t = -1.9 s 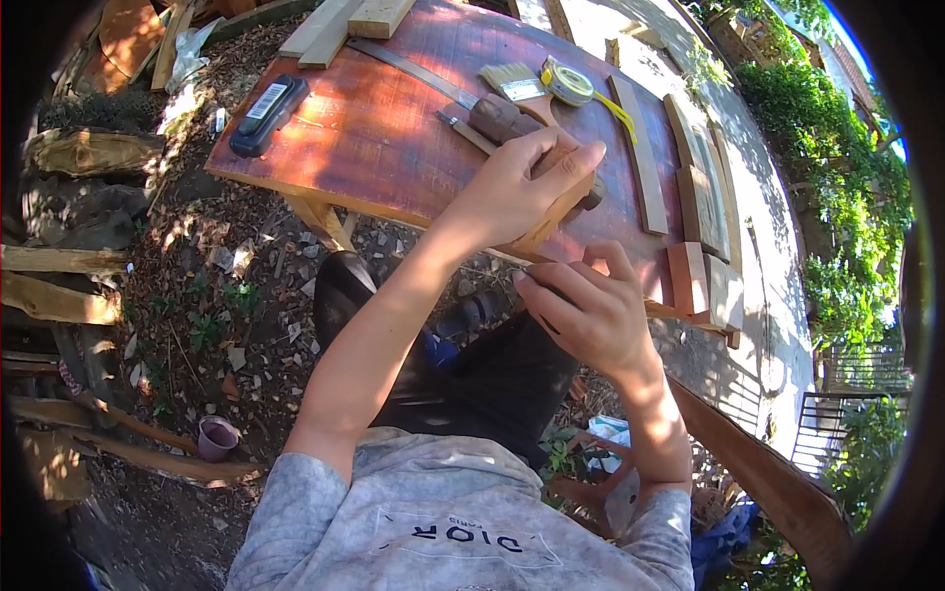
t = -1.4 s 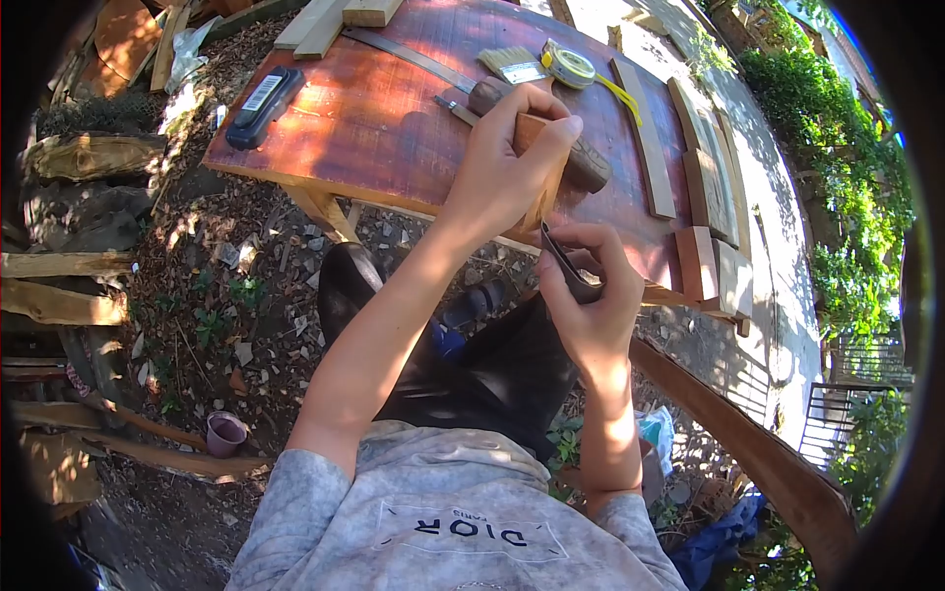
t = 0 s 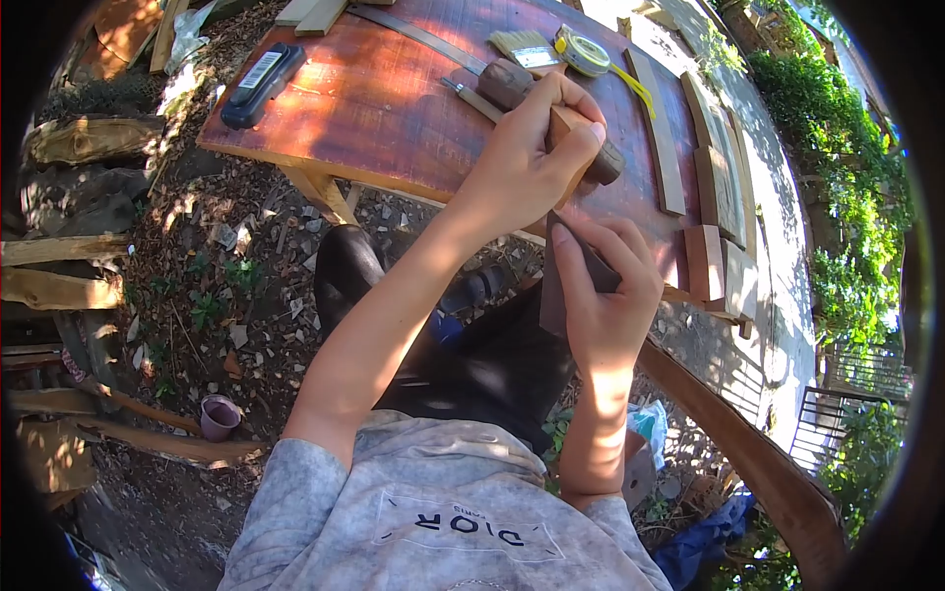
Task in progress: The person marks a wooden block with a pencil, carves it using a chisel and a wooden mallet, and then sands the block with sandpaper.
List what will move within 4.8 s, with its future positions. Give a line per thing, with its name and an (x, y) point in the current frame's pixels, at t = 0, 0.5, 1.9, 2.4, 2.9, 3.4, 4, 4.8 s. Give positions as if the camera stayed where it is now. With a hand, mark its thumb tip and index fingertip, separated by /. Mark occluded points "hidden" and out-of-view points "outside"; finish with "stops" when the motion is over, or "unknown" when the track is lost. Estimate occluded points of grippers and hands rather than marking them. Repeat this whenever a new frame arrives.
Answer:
dark folded sandpaper: (570, 275) (565, 265) (571, 267) (564, 273) (557, 275) (555, 272) stops
right hand: (563, 236)/(567, 217) (560, 223)/(566, 208) (565, 225)/(561, 215) (559, 230)/(560, 218) (554, 232)/(553, 221) (557, 232)/(557, 220) (552, 239)/(551, 226) (548, 236)/(549, 225)

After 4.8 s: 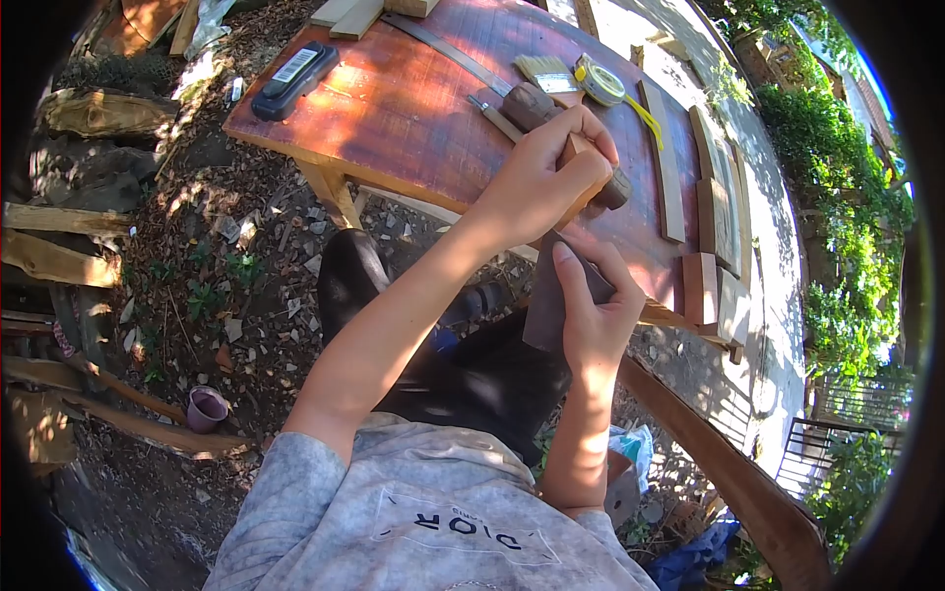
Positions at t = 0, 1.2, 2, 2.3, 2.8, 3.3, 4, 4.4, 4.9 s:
dark folded sandpaper: (557, 291) (572, 286) (587, 280) (572, 273) (576, 270) (578, 271) (567, 257) (564, 262) (564, 267)
left hand: (597, 161)/(604, 163) (610, 165)/(609, 160) (619, 167)/(612, 160) (612, 154)/(608, 149) (604, 151)/(608, 150) (604, 151)/(606, 151) (597, 132)/(598, 135) (594, 133)/(587, 129) (595, 134)/(587, 132)
right hand: (559, 254)/(560, 243) (560, 255)/(566, 237) (566, 251)/(575, 233) (542, 248)/(567, 229) (565, 250)/(578, 219) (569, 236)/(580, 232) (571, 236)/(581, 208) stops

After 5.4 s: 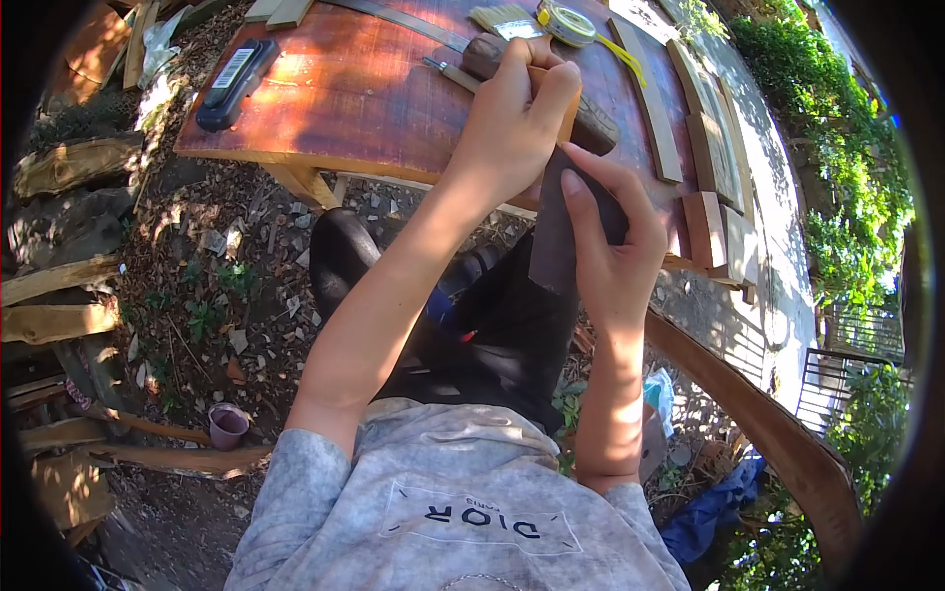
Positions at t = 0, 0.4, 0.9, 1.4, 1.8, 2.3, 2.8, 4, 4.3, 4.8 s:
small wooden block: (560, 109) (542, 108) (545, 107) (542, 115) (545, 132) (558, 122) (563, 148) (507, 181) (508, 159) (515, 125)
dark folded sandpaper: (563, 220) (545, 222) (549, 213) (551, 221) (560, 246) (563, 235) (580, 247) (558, 236) (561, 216) (548, 200)
left hand: (576, 74)/(562, 75) (555, 69)/(536, 85) (561, 56)/(544, 87) (554, 58)/(536, 80) (553, 66)/(535, 84) (569, 75)/(550, 102) (590, 108)/(576, 107) (541, 230)/(529, 141) (550, 119)/(506, 138) (501, 11)/(528, 92)
right hand: (569, 183)/(569, 154) (545, 182)/(547, 161) (553, 172)/(556, 153) (556, 179)/(559, 165) (559, 198)/(563, 182) (562, 190)/(566, 174) (563, 214)/(570, 191) (554, 192)/(557, 171) (562, 171)/(559, 158) (559, 150)/(564, 133)

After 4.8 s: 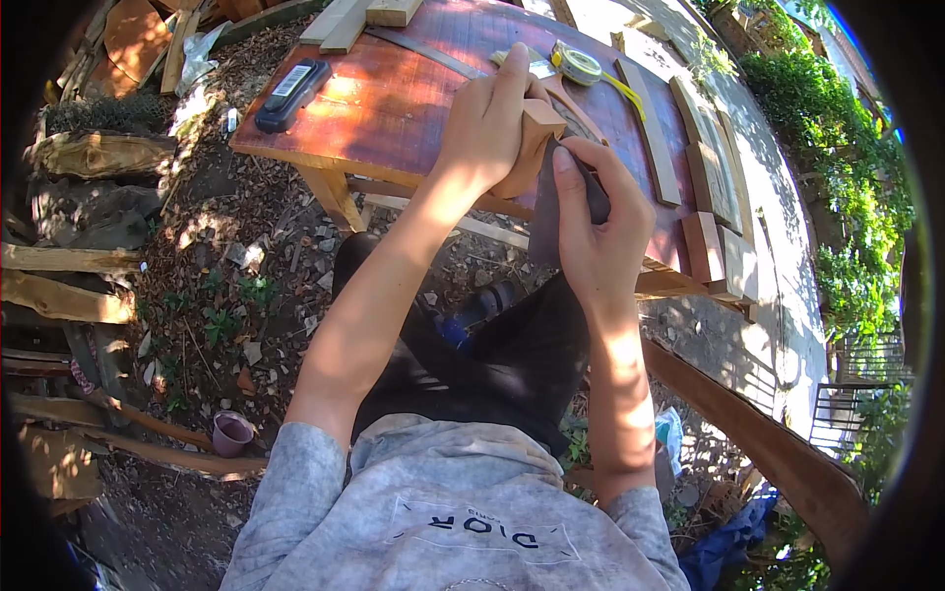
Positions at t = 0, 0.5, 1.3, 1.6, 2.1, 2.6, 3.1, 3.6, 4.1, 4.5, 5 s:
small wooden block: (529, 145) (551, 146) (557, 140) (559, 142) (565, 145) (561, 150) (564, 150) (565, 149) (565, 149) (563, 144) (562, 140)
dark folded sandpaper: (554, 202) (572, 204) (577, 199) (578, 201) (571, 208) (584, 202) (578, 205) (570, 212) (569, 216) (577, 215) (591, 196)
left hand: (518, 52)/(540, 120) (547, 77)/(544, 105) (554, 84)/(544, 101) (563, 90)/(552, 99) (565, 104)/(560, 96) (566, 90)/(557, 107) (564, 94)/(557, 106) (565, 81)/(557, 116) (568, 89)/(558, 111) (575, 91)/(562, 105) (563, 80)/(555, 106)
right hand: (562, 161)/(566, 149) (580, 160)/(580, 152) (572, 165)/(574, 152) (581, 163)/(584, 152) (579, 168)/(583, 157) (589, 166)/(591, 155) (577, 174)/(579, 161) (568, 179)/(571, 165) (573, 177)/(575, 163) (575, 179)/(575, 167) (577, 169)/(580, 158)

